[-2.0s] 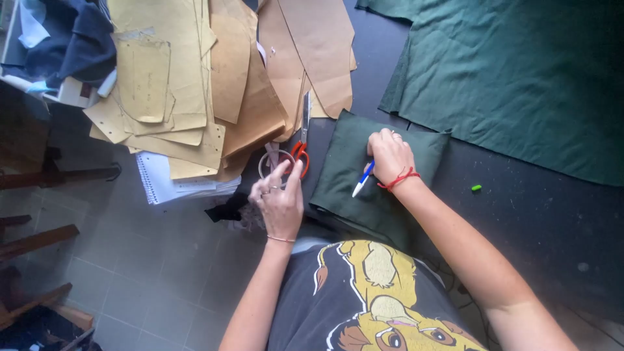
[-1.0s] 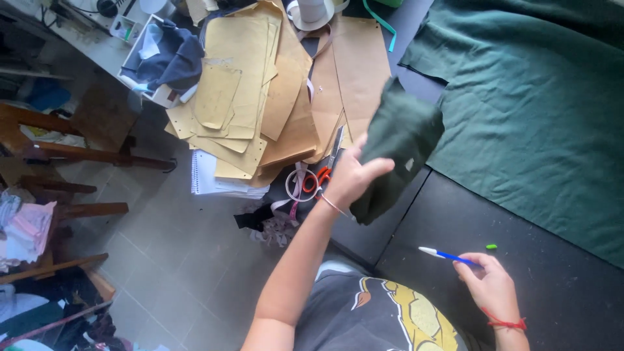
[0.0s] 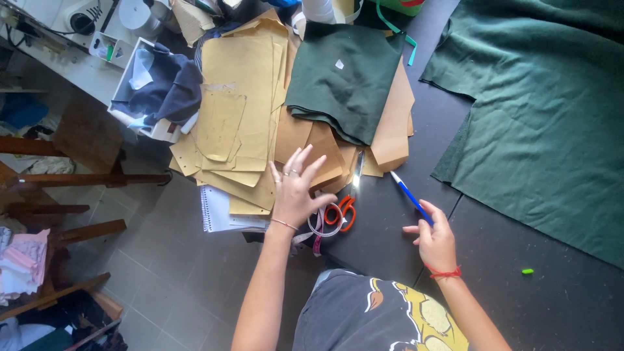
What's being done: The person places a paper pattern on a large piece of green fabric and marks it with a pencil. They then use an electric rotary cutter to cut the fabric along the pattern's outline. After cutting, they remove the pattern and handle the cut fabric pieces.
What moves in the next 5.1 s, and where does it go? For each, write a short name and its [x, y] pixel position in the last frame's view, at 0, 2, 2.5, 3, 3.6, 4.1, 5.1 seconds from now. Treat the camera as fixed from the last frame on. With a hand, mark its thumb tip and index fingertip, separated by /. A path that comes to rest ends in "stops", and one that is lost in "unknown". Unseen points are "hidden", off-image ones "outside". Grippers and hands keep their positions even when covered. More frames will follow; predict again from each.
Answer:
long brown paper trouser pattern: [320, 151] [266, 119] [269, 67] [444, 155] outside [536, 103] outside
right hand: [424, 223]/[421, 201] [350, 173]/[340, 174] [508, 168]/[493, 159] outside unknown

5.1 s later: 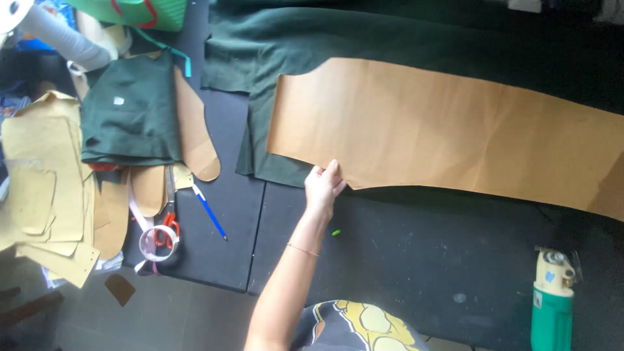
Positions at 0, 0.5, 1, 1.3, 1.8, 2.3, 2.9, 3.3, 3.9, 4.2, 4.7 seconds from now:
long brown paper trouser pattern: [468, 135] [444, 136] [444, 136] [443, 140] [437, 151] stops
large dark green fabric sheet: [458, 39] [458, 39] [458, 39] [458, 39] [458, 39] [450, 71] [440, 87] stops
small bright green marking crayon: [335, 232] [335, 232] [335, 232] [335, 232] [335, 232] [335, 232] [335, 232] [335, 232] [356, 220] [358, 228] [351, 231]
green and cream electric rotary cutter: [553, 302] [553, 302] [553, 302] [553, 302] [553, 302] [553, 302] [553, 302] [539, 311] [444, 304] [453, 315] [453, 315]
left hand: [331, 161]/[329, 165] [269, 141]/[261, 139] [259, 139]/[251, 139] [253, 144]/[246, 143] [256, 163]/[237, 159] [243, 161]/[234, 165] [235, 192]/[228, 185] [340, 245]/[327, 237] [355, 235]/[354, 220] [353, 234]/[353, 222] [283, 164]/[269, 144]

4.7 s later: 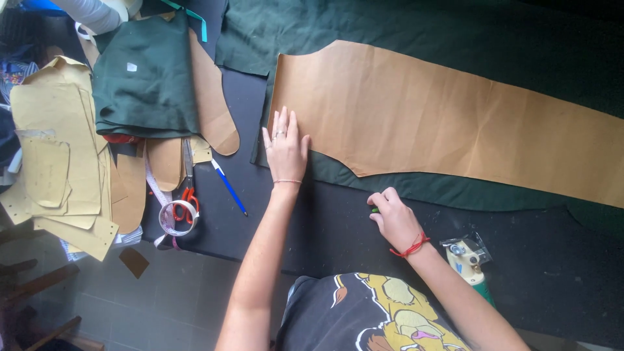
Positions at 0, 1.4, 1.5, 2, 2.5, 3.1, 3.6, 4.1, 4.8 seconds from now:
long brown paper trouser pattern: [468, 125] [459, 137] [457, 138] [450, 138] [464, 142] [460, 134] stops
small bright green marking crayon: [374, 209] hidden hidden hidden hidden outside outside outside outside
left hand: [305, 138]/[292, 116] [269, 131]/[269, 125] [269, 131]/[269, 126] [267, 133]/[268, 127] [350, 135]/[369, 122] outside outside outside outside
right hand: [373, 216]/[370, 204] outside outside outside outside outside outside outside outside

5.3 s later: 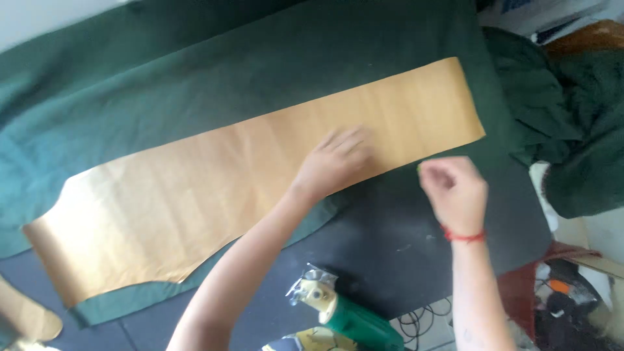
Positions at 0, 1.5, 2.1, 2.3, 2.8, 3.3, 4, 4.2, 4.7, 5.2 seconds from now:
small bright green marking crayon: [420, 168] [279, 219] [384, 174] [264, 169] [66, 179] [179, 138] [384, 80] [419, 70] [217, 151] [18, 230]
left hand: [358, 163]/[367, 151] [179, 270]/[174, 253] [166, 273]/[174, 259] [158, 242]/[143, 228] [151, 227]/[96, 203] [142, 227]/[76, 202] [151, 226]/[84, 200] [148, 226]/[82, 202] [79, 255]/[38, 248] [108, 248]/[42, 235]
right hand: [427, 171]/[427, 168] [282, 220]/[290, 211] [386, 173]/[391, 164] [270, 172]/[266, 162] [74, 178]/[63, 176] [183, 138]/[178, 135] [387, 82]/[386, 75] [421, 69]/[420, 67] [335, 88]/[328, 83] [27, 228]/[15, 228]

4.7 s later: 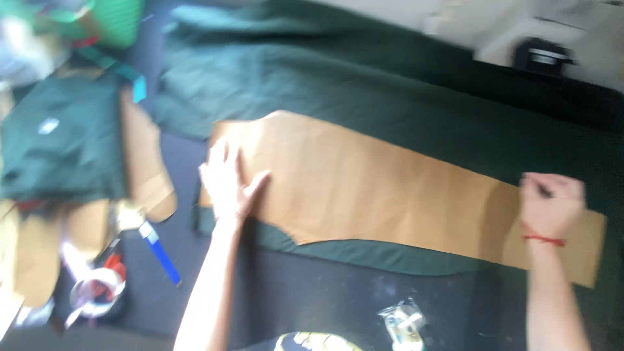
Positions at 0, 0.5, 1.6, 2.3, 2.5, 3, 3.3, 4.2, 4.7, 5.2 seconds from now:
long brown paper trouser pattern: [405, 195] [405, 195] [405, 195] [405, 195] [405, 195] [405, 195] [405, 195] [405, 195] [414, 204] [435, 269]
small bright green marking crayon: [409, 164] [228, 118] [207, 193] [223, 115] [234, 136] [207, 205] [252, 215] [314, 295] [326, 300] [326, 300]
left hand: [272, 173]/[240, 146] [266, 178]/[230, 135] [246, 218]/[218, 195] [222, 216]/[203, 194] [196, 195]/[202, 190] [196, 196]/[205, 190] [198, 195]/[207, 190] [264, 263]/[264, 243] [331, 243]/[321, 259] outside
right hand: [532, 182]/[530, 175] [224, 122]/[219, 117] [191, 195]/[185, 186] [211, 121]/[211, 112] [216, 144]/[205, 143] [193, 210]/[183, 208] [239, 221]/[230, 218] [308, 308]/[305, 305] [405, 323]/[419, 299] outside

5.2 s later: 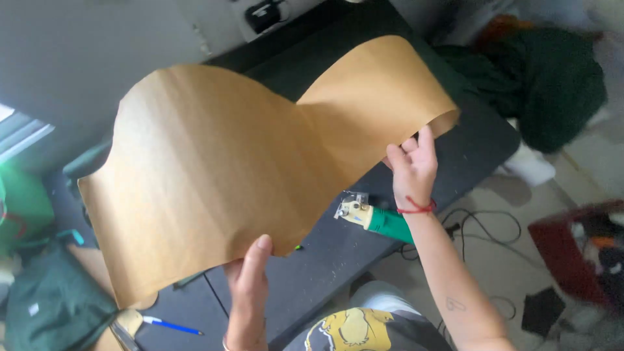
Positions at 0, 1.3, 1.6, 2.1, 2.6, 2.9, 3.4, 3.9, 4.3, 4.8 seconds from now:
long brown paper trouser pattern: [297, 156] outside outside hidden hidden hidden hidden hidden hidden hidden
green and cream electric rotary cutter: [378, 219] [378, 219] [378, 219] [377, 219] [464, 182] [499, 135] [494, 114] [473, 94] [452, 75] [439, 47]
left hand: [266, 238]/[260, 219] outside outside [363, 279]/[372, 257] [362, 212]/[368, 202] [422, 139]/[426, 128] [444, 118]/[443, 94] [442, 116]/[442, 91] [442, 114]/[442, 89] [441, 114]/[438, 96]
right hand: [389, 151]/[403, 140] outside outside [375, 236]/[377, 206] [458, 165]/[450, 173] [479, 134]/[487, 126] [478, 107]/[485, 101] [460, 85]/[467, 81] [442, 67]/[448, 64] [425, 49]/[430, 47]

